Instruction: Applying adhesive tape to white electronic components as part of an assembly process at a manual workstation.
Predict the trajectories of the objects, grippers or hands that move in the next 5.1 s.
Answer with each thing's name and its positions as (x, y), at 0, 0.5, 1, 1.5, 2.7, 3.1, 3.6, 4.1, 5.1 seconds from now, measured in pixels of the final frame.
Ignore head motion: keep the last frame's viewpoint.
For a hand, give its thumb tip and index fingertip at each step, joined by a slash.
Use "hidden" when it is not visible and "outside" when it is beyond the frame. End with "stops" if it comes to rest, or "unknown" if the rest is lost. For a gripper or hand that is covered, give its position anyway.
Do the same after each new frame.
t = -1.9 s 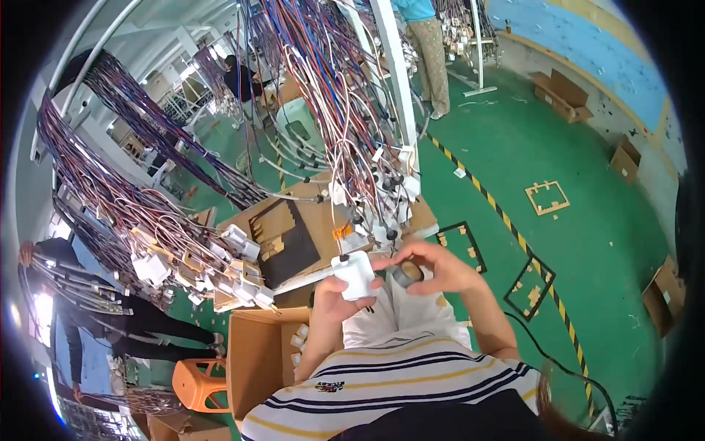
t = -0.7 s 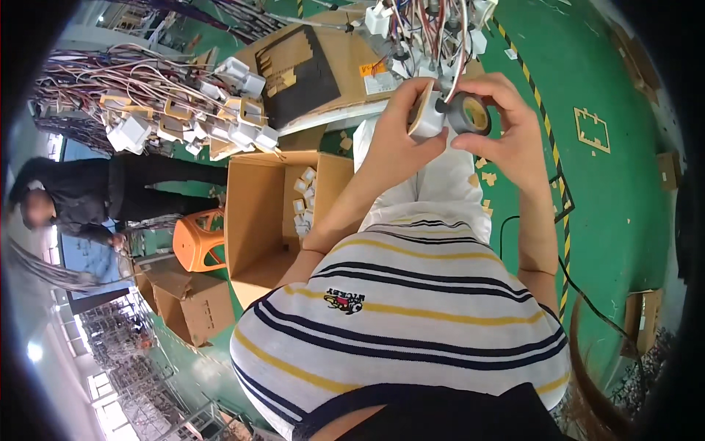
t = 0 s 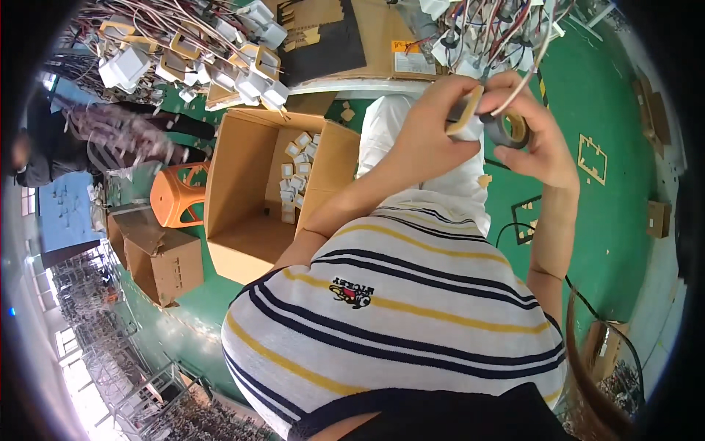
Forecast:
gray tape roll: (507, 127) (461, 119) (457, 117) (462, 98) (423, 110) (483, 118) (431, 84) (476, 127) (478, 112)
white wired component: (466, 115) (445, 88) (454, 173) (450, 162) (429, 161) (440, 148) (428, 114) (430, 145) (434, 112)
left hand: (475, 142)/(477, 96) (462, 113)/(450, 78) (431, 155)/(472, 212) (446, 183)/(480, 195) (415, 158)/(450, 162) (428, 140)/(456, 160) (440, 124)/(436, 106) (444, 147)/(460, 156) (439, 121)/(439, 107)
right hand: (506, 151)/(483, 109) (462, 140)/(492, 69) (492, 152)/(439, 106) (482, 131)/(459, 123) (427, 119)/(426, 94) (478, 151)/(459, 118) (476, 133)/(456, 102) (472, 147)/(460, 118) (466, 132)/(459, 105)

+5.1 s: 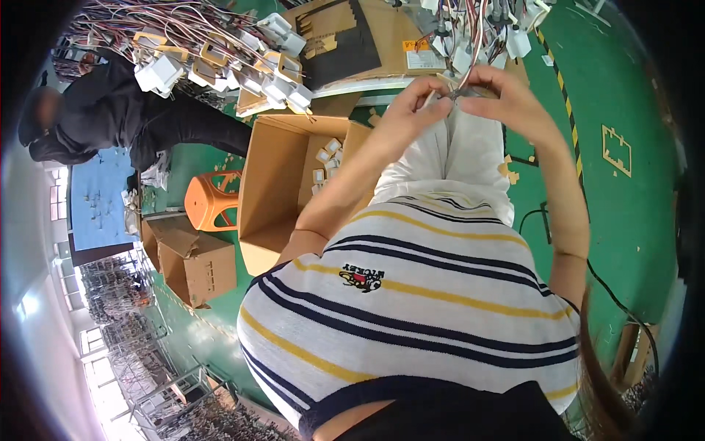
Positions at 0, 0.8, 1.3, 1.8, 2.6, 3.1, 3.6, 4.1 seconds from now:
gray tape roll: (477, 93) (411, 98) hidden hidden hidden hidden hidden (534, 146)
white wired component: (439, 99) (398, 124) (384, 173) (305, 100) (417, 37) hidden hidden hidden
white wired component: hidden hidden hidden hidden hidden (489, 103) (422, 25) hidden
left hand: (444, 106)/(444, 95) (416, 113)/(414, 106) (392, 142)/(399, 152) (313, 109)/(308, 104) (407, 71)/(399, 46) (499, 84)/(514, 83) (445, 68)/(430, 41) (488, 96)/(511, 115)
right hand: (468, 112)/(459, 89) (430, 117)/(436, 115) (413, 152)/(416, 143) (546, 75)/(539, 84) (460, 48)/(473, 27) (518, 125)/(508, 128) (491, 66)/(492, 57) (538, 135)/(514, 125)

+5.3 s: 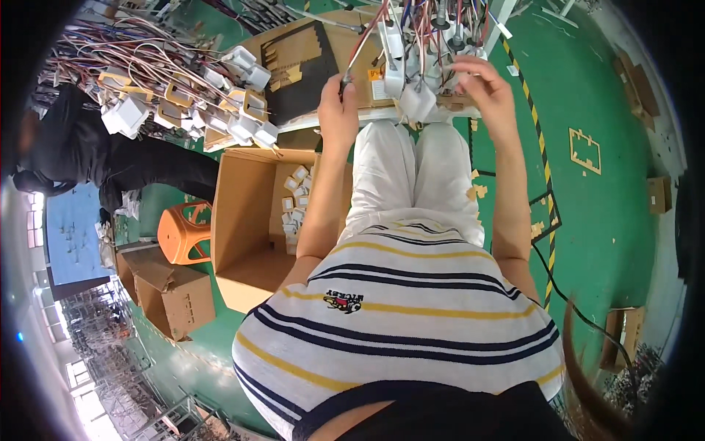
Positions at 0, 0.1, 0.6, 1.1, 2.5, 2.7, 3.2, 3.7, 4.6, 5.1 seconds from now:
gray tape roll: hidden hidden hidden (539, 154) (487, 122) (474, 137) (455, 148) (435, 132) (410, 115) (462, 139)
white wired component: hidden (479, 67) (498, 85) (452, 142) (447, 140) (446, 143) (433, 123) (424, 183) (422, 165) (408, 165)
left hand: (350, 87)/(350, 77) (349, 83)/(348, 73) (378, 96)/(365, 74) (477, 175)/(468, 119) (456, 164)/(445, 109) (459, 170)/(449, 111) (440, 140)/(418, 96) (406, 174)/(467, 209) (420, 161)/(442, 155) (407, 176)/(441, 166)
right hand: (460, 80)/(452, 64) (475, 76)/(470, 63) (503, 80)/(494, 73) (553, 127)/(527, 123) (476, 146)/(471, 102) (472, 169)/(458, 116) (453, 169)/(445, 104) (464, 150)/(426, 131) (447, 138)/(431, 110) (459, 170)/(439, 134)

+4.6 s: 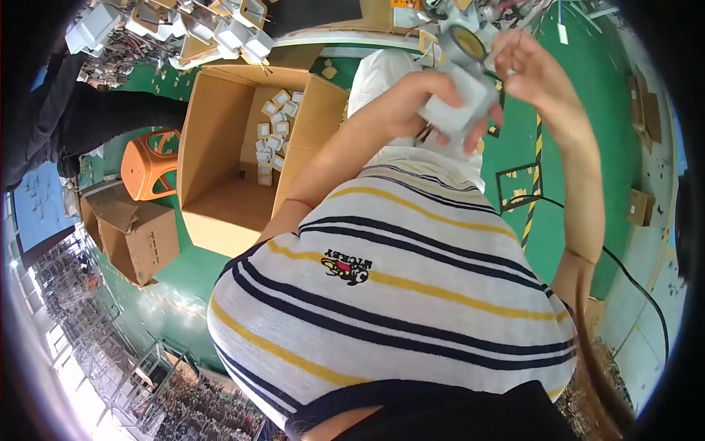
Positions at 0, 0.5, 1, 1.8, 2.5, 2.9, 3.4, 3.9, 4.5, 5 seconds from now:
gray tape roll: (464, 45) (515, 90) (499, 118) (472, 80) (446, 72) (432, 69) (468, 125) (591, 166) (536, 129) (487, 105)
white wired component: (459, 103) (450, 99) (455, 122) (451, 132) (440, 119) (423, 124) (395, 126) (333, 59) hidden hidden
white wired component: hidden hidden hidden hidden hidden hidden hidden hidden (463, 124) (440, 98)
left hand: (462, 97)/(482, 99) (453, 110)/(483, 111) (477, 107)/(489, 136) (473, 107)/(484, 116) (458, 86)/(467, 96) (437, 90)/(448, 97) (417, 131)/(417, 124) (359, 72)/(363, 52) (478, 144)/(485, 113) (450, 119)/(455, 75)
right hand: (514, 83)/(481, 49) (509, 120)/(486, 77) (511, 95)/(481, 58) (480, 95)/(460, 42) (452, 60)/(443, 47) (446, 73)/(439, 62) (445, 126)/(458, 126) (602, 153)/(589, 148) (487, 109)/(479, 117) (483, 118)/(484, 90)

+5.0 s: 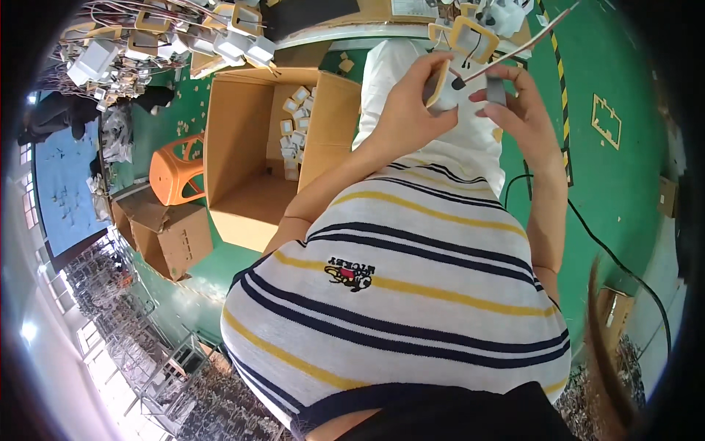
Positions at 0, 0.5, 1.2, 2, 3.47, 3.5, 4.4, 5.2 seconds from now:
gray tape roll: (496, 90) (493, 109) (465, 74) (488, 80) (499, 81) (493, 77) (458, 74) (633, 108)
white wired component: (443, 87) (454, 98) (462, 128) (446, 75) (439, 88) (437, 79) (447, 111) (343, 61)
left hand: (457, 109)/(456, 61) (463, 122)/(467, 77) (472, 125)/(499, 142) (458, 98)/(457, 81) (464, 100)/(477, 121) (461, 95)/(463, 101) (460, 129)/(445, 105) (362, 70)/(349, 50)
right hand: (491, 106)/(492, 74) (484, 130)/(476, 87) (487, 96)/(461, 35) (485, 105)/(465, 78) (488, 100)/(472, 72) (491, 94)/(472, 70) (445, 77)/(453, 64) (636, 84)/(614, 69)

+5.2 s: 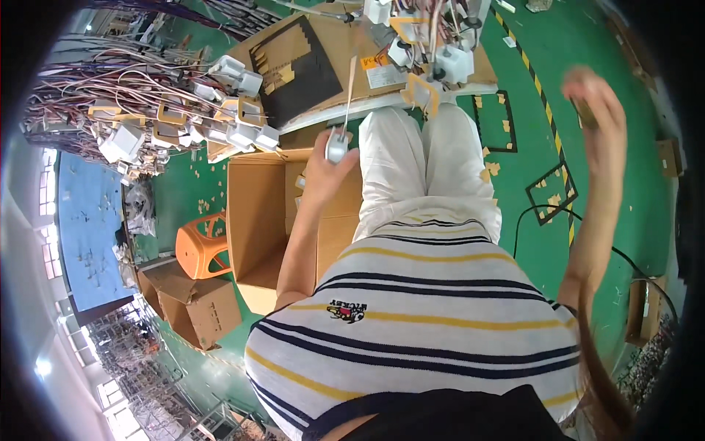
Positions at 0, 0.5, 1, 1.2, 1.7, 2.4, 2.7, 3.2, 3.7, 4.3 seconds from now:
gray tape roll: (584, 110) (526, 61) (514, 79) (508, 87) (492, 111) (458, 144) (450, 120) (448, 144) (476, 106) (452, 144)
white wired component: (455, 64) (504, 58) (516, 54) hidden hidden hidden hidden hidden hidden hidden
white wired component: hidden hidden hidden hidden (406, 48) (404, 111) (375, 142) (385, 150) (388, 126) (410, 133)
left hand: (354, 151)/(340, 134) (385, 111)/(381, 86) (408, 70)/(389, 51) (431, 89)/(424, 69) (419, 63)/(404, 45) (425, 130)/(425, 95) (390, 172)/(410, 106) (391, 184)/(415, 119) (414, 153)/(402, 91) (421, 156)/(409, 95)
right hand: (580, 86)/(559, 82) (520, 42)/(503, 39) (526, 77)/(518, 59) (455, 107)/(437, 77) (485, 86)/(479, 98) (474, 160)/(444, 120) (448, 151)/(440, 98) (447, 174)/(440, 119) (481, 136)/(469, 84) (458, 170)/(434, 119)

